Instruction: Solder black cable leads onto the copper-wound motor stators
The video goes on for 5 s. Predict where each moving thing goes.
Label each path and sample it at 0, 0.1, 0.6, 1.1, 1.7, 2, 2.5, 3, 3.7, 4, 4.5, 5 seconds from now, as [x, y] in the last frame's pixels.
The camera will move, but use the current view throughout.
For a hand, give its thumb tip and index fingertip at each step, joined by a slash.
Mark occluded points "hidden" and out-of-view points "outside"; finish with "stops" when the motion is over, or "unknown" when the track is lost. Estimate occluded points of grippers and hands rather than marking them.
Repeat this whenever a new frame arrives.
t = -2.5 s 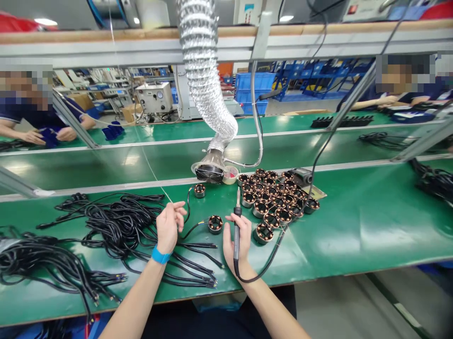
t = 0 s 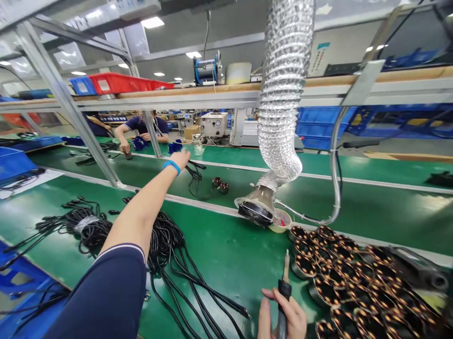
soldering iron: [283, 299] [285, 305] [281, 313] outside outside outside outside outside outside stops
copper-wound stator: outside outside outside outside outside outside [271, 322] [272, 327] outside [267, 337] stops
black cable lead: hidden hidden [207, 283] [208, 284] [217, 267] [221, 325] [238, 290] [231, 293] stops
thin solder wire: hidden hidden [192, 221] [192, 221] [192, 221] [192, 221] [221, 238] [226, 260] [232, 264] [226, 267] [221, 270] [225, 270]
left hand: [191, 165]/[192, 158] [198, 165]/[196, 157] [176, 252]/[187, 251] [188, 271]/[184, 270] [209, 262]/[206, 256] [220, 332]/[216, 313] [238, 278]/[236, 278] outside [266, 312]/[260, 326] [259, 329]/outside outside [260, 323]/[253, 332]
right hand: [265, 295]/[272, 285] [265, 297]/[277, 287] [265, 303]/[273, 292] outside outside/[328, 336] outside/[319, 334] [288, 336]/[294, 313] outside/[281, 311] outside/[277, 324] outside/[276, 322] stops

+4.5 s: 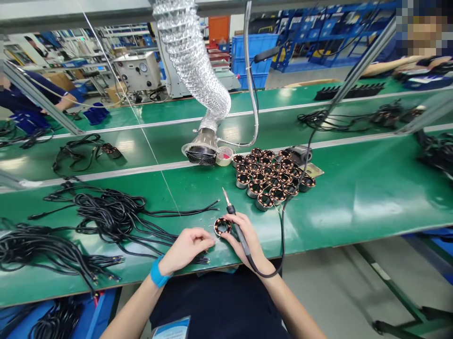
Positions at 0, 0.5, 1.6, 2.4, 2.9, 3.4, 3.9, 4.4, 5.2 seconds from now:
soldering iron: [237, 226] [237, 226] [234, 206] [224, 202] [214, 204] [219, 198] [241, 197] [238, 201] [221, 197]
copper-wound stator: [223, 227] [223, 227] [222, 205] [215, 202] [210, 208] [213, 205] stops
black cable lead: [185, 213] [185, 213] [184, 214] [181, 214] [180, 220] [175, 214] [183, 210] stops
thin solder wire: [176, 205] [180, 204] [187, 185] [183, 183] [186, 187] [185, 178] stops
left hand: [215, 241]/[215, 245] [215, 222]/[213, 230] [209, 211]/[210, 207] [207, 205]/[206, 212] [208, 212]/[206, 217] [207, 199]/[208, 204] [205, 194]/[207, 197] stops
right hand: [224, 232]/[226, 216] [224, 233]/[227, 217] [224, 208]/[224, 195] [212, 203]/[215, 193] [206, 206]/[204, 194] [213, 197]/[210, 188] [232, 194]/[225, 189] [228, 197]/[222, 199] unknown

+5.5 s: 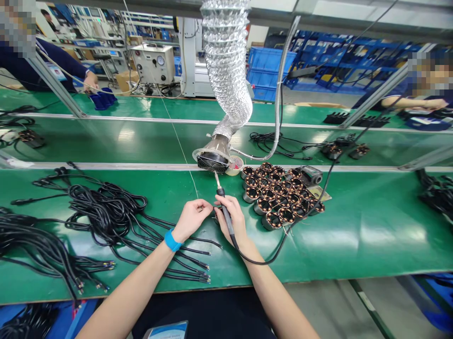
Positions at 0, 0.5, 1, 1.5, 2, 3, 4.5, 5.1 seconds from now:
soldering iron: [225, 210] [226, 214] [252, 223] [249, 228] [251, 227] [223, 216] [231, 220] [247, 243]
left hand: [213, 207]/[213, 211] [214, 207]/[212, 213] [213, 209]/[208, 215] [214, 211]/[209, 216] [214, 211]/[208, 217] [216, 209]/[211, 216] [213, 211]/[206, 217] [212, 215]/[206, 220]
right hand: [220, 208]/[216, 197] [220, 210]/[215, 202] [246, 215]/[235, 215] [242, 219]/[230, 223] [248, 218]/[233, 222] [218, 213]/[212, 204] [220, 217]/[223, 207] [241, 234]/[232, 234]

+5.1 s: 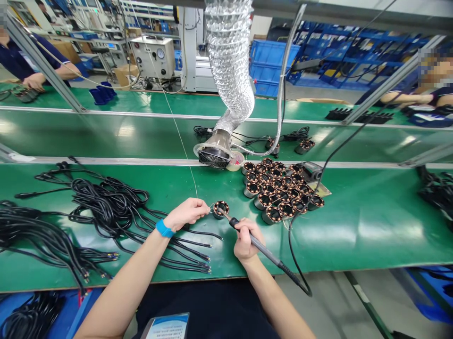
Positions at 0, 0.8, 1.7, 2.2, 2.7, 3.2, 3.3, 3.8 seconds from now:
soldering iron: [248, 235] [243, 238] [247, 231] [227, 211] stops
thin solder wire: [195, 185] [195, 186] [195, 187] [188, 183] stops
right hand: [242, 227]/[233, 227] [237, 230]/[228, 232] [242, 223]/[234, 221] [218, 212]/[220, 196] [219, 214]/[220, 199] stops

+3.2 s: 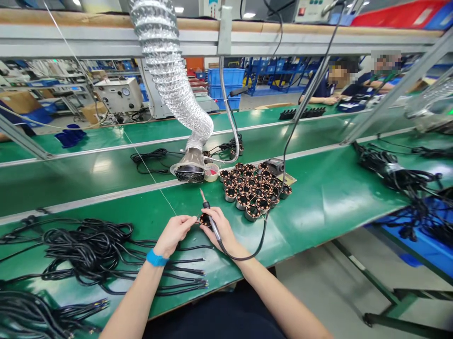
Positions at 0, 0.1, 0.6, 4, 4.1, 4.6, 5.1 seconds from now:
copper-wound stator: [205, 220] [204, 220] [205, 220] [194, 205] stops
thin solder wire: [168, 203] [166, 203] [168, 203] [162, 200] [158, 192] [146, 177] [163, 212]
left hand: [200, 218]/[198, 225] [199, 219]/[196, 225] [198, 216]/[198, 224] [155, 199]/[159, 194] [165, 203]/[169, 198] [160, 207]/[167, 200] [198, 224]/[201, 230]

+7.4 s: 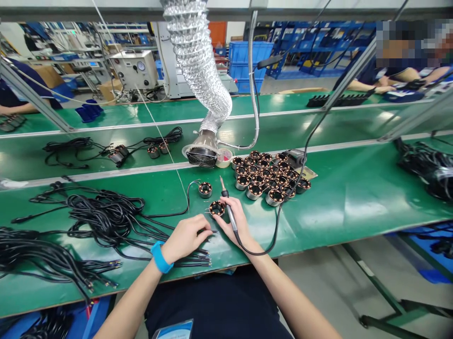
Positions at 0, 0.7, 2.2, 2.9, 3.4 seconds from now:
soldering iron: [230, 211] [223, 201] [217, 205] [236, 210] hidden
black cable lead: [202, 233] [189, 208] [184, 213] [182, 207] [183, 206]
thin solder wire: [183, 188] [181, 182] [179, 185] [173, 182] [173, 183]
left hand: [211, 229]/[209, 232] [206, 205]/[207, 204] [204, 206]/[202, 212] [198, 199]/[196, 204] [199, 200]/[197, 205]
right hand: [217, 214]/[221, 197] [212, 203]/[214, 191] [208, 205]/[207, 195] [228, 205]/[222, 206] unknown

